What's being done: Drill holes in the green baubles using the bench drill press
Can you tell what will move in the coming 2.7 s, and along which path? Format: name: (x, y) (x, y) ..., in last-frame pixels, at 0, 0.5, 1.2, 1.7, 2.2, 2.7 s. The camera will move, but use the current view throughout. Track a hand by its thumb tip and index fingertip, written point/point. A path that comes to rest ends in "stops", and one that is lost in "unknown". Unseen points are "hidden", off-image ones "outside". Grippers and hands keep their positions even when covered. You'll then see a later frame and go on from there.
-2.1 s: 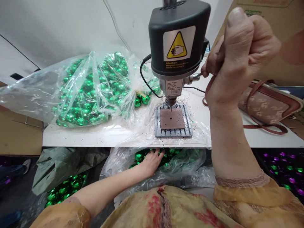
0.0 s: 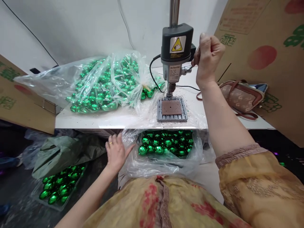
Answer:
shiny green bauble: hidden hidden hidden hidden (142, 90) (150, 95)
drill press feed lever: (194, 65) (193, 67) (192, 69) (191, 67) (191, 62) (188, 61)
left hand: (133, 144)/(124, 136) (125, 132)/(131, 133) (120, 153)/(118, 148) (144, 114)/(150, 112) (145, 97)/(147, 93) (148, 90)/(151, 90)

